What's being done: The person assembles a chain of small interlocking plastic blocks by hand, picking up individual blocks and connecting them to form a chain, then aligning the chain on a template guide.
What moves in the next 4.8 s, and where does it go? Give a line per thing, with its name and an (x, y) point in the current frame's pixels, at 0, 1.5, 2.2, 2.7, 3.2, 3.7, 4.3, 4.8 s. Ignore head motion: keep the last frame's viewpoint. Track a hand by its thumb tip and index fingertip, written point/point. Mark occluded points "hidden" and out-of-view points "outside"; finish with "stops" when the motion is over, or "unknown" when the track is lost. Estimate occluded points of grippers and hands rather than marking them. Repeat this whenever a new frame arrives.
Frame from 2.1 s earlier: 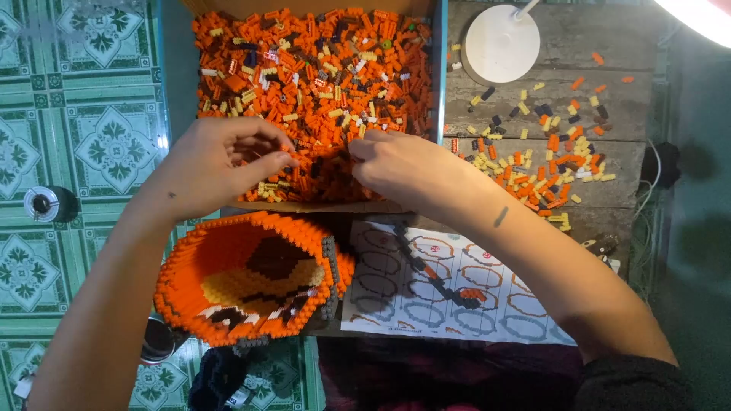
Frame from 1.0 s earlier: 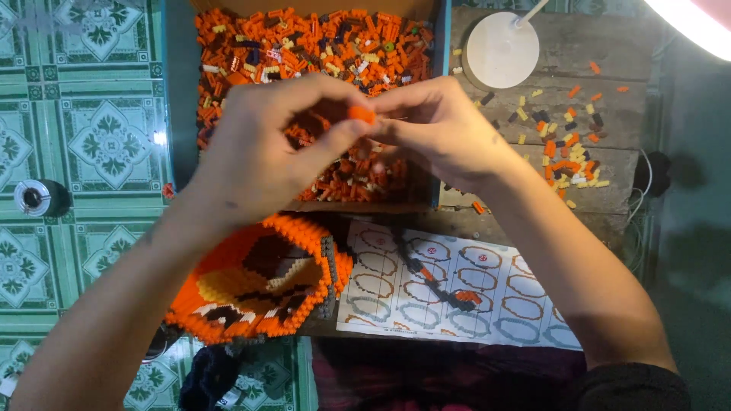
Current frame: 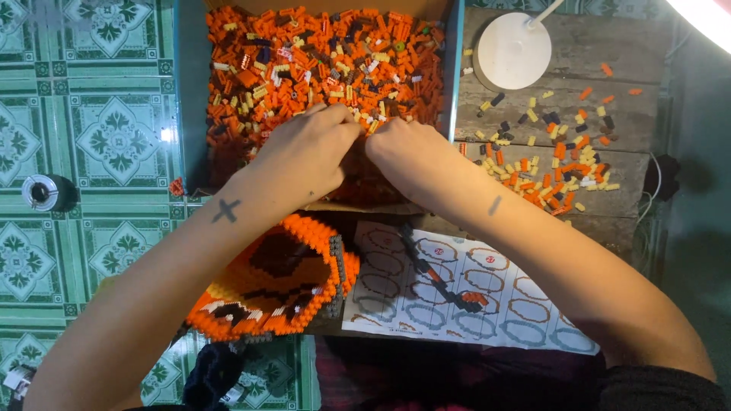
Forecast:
handful of orange blocks: hidden (542, 322) hidden hidden hidden hidden (399, 151) (396, 148)
handful of orange and yellow blocks: hidden hidden hidden (358, 120) (345, 117) (345, 125) (347, 121) (341, 121)
left hand: (327, 158)/(351, 137) (385, 164)/(401, 138) (394, 158)/(396, 139) (382, 76)/(362, 123) (350, 77)/(376, 96) (350, 92)/(353, 108) (356, 83)/(356, 92) (358, 80)/(361, 104)
right hand: (398, 153)/(393, 156) (552, 306)/(540, 330) (543, 302)/(553, 325) (543, 301)/(552, 325) (546, 299)/(555, 322) (533, 296)/(535, 326) (374, 142)/(383, 149) (381, 139)/(376, 131)

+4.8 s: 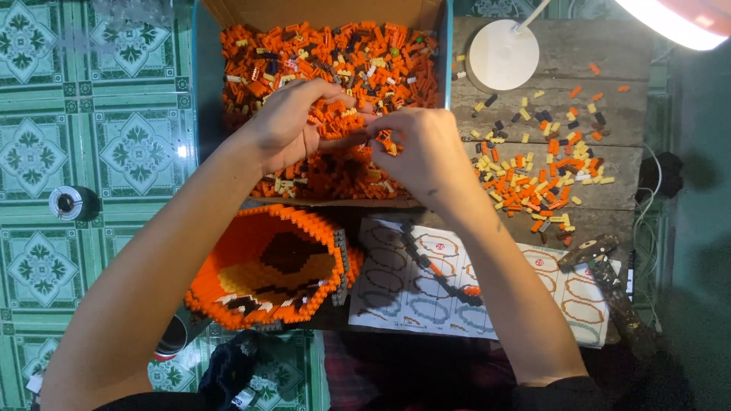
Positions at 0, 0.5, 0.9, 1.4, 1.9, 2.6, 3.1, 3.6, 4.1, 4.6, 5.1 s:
gray and orange block chain: (436, 277) (436, 277) (436, 277) (436, 277) (436, 277) (436, 277) (418, 265) (418, 274) (412, 280) stops
handful of orange blocks: (388, 145) (391, 128) (393, 113) (482, 140) (555, 162) (509, 189) stops
handful of orange and yellow blocks: (337, 121) (336, 132) (329, 131) (415, 167) hidden hidden hidden hidden hidden hidden hidden
left hand: (351, 83)/(355, 105) (353, 107)/(348, 112) (335, 100)/(348, 118) (410, 176)/(392, 198) (513, 186)/(515, 191) (492, 265)/(495, 257) (458, 302)/(461, 295) (472, 298)/(477, 291) (466, 313)/(470, 295) stops
right hand: (374, 137)/(370, 131) (367, 125)/(360, 131) (376, 109)/(372, 96) (643, 222)/(636, 250) (548, 171)/(551, 191) (549, 208)/(548, 205) (515, 304)/(515, 302) (519, 306)/(518, 305) (519, 311)/(522, 299) stops

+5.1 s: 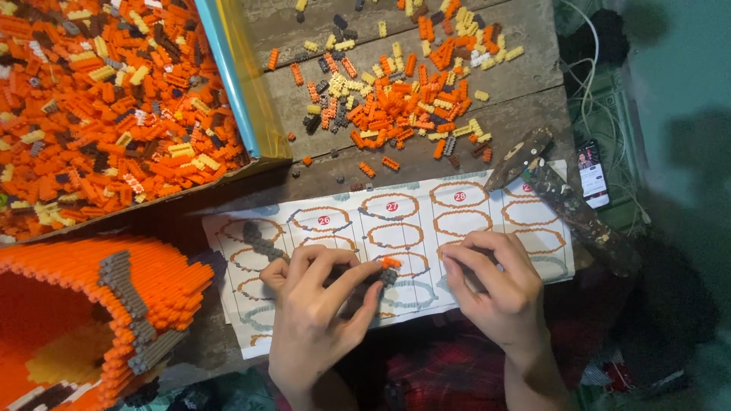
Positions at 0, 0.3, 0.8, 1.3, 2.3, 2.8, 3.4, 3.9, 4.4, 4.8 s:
gray and orange block chain: (322, 264) (320, 264) (320, 257) (333, 247) (329, 255) (327, 254) (327, 253) (328, 256) (329, 247) (331, 255)
small orange block: hidden hidden hidden (403, 143) (413, 221) hidden hidden hidden hidden (429, 247)
left hand: (380, 291)/(380, 265) (376, 288)/(379, 263) (372, 292)/(380, 265) (367, 305)/(381, 280) (377, 301)/(381, 279) (385, 296)/(382, 279) (385, 291)/(384, 266) (381, 291)/(376, 275) (367, 280)/(363, 266) (395, 281)/(391, 262)
right hand: (449, 264)/(448, 249) (448, 265)/(444, 237) (452, 270)/(445, 237) (411, 150)/(406, 141) (423, 238)/(418, 219) (453, 268)/(439, 249) (448, 273)/(438, 250) (450, 271)/(442, 250) (449, 266)/(441, 252) (439, 270)/(436, 255)

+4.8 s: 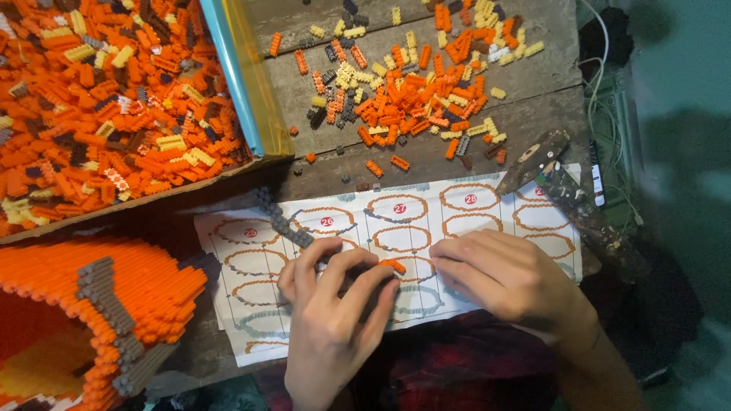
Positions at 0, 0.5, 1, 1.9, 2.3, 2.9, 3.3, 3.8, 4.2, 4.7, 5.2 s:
gray and orange block chain: (323, 253) (327, 255) (326, 253) (327, 257) (326, 261) (317, 267) stops
small orange block: (432, 253) (421, 254) (405, 263) (399, 267) (399, 272) hidden hidden hidden hidden hidden hidden
small orange block: (400, 162) (400, 162) (400, 162) (400, 162) (400, 162) (441, 202) (453, 247) (439, 252) (419, 263) stops
right hand: (441, 278)/(439, 263) (435, 276)/(433, 265) (421, 281)/(424, 273) (418, 282)/(414, 273) (418, 290)/(414, 276) (452, 218)/(441, 204) (454, 272)/(452, 254) (446, 288)/(437, 260) (423, 282)/(421, 270) (422, 282)/(419, 266) (419, 284)/(416, 266)

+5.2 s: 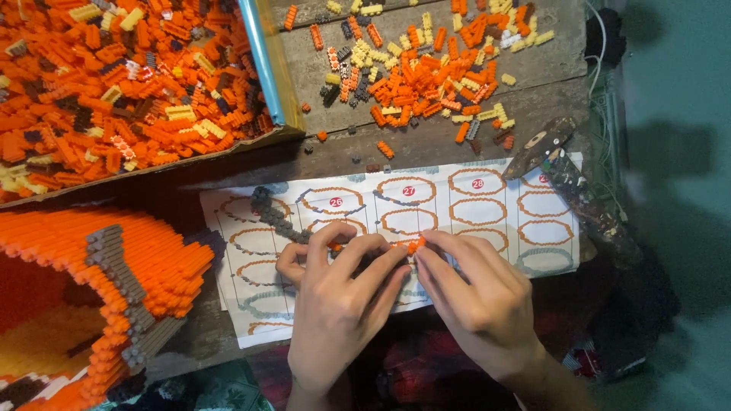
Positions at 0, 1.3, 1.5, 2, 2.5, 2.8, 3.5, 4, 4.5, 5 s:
small orange block: hidden hidden hidden hidden hidden hidden (439, 180) (471, 242) (447, 244) (433, 242)
left hand: (406, 270)/(404, 249) (406, 271)/(406, 251) (407, 269)/(405, 250) (405, 272)/(405, 252) (405, 272)/(403, 251) (404, 273)/(402, 256) (400, 277)/(399, 258) (349, 255)/(345, 219) (407, 281)/(407, 254) (411, 274)/(415, 250)
right hand: (425, 263)/(423, 244) (425, 263)/(426, 249) (426, 267)/(423, 245) (425, 278)/(421, 247) (449, 254)/(439, 224) (423, 163)/(413, 147) (445, 204)/(441, 182) (483, 260)/(484, 232) (452, 269)/(451, 248) (439, 265)/(440, 246)

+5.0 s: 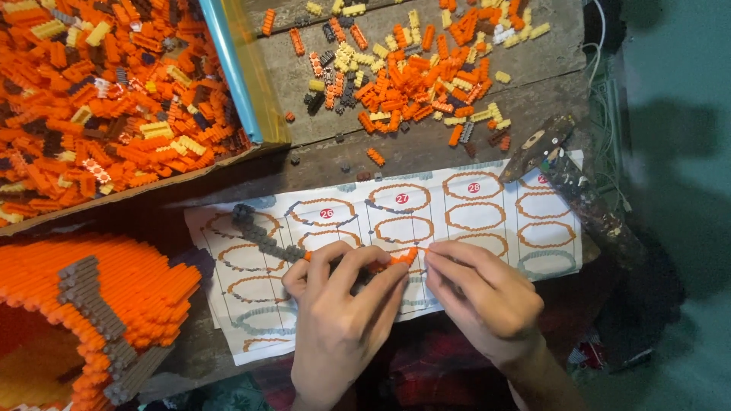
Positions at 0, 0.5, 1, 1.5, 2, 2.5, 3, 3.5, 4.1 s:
small orange block: (426, 251) (418, 251) (414, 251) (412, 251) (414, 257) (407, 271) (408, 274) (409, 276) hidden
small orange block: (455, 135) (455, 135) (455, 135) (455, 135) (455, 136) (454, 195) (452, 249) (433, 257) (414, 275)
right hand: (433, 274)/(432, 256) (425, 269)/(426, 257) (424, 270)/(426, 257) (417, 278)/(416, 256) (476, 156)/(458, 139) (459, 235)/(450, 219) (452, 276)/(445, 258) (448, 280)/(436, 263) (433, 292)/(425, 278)

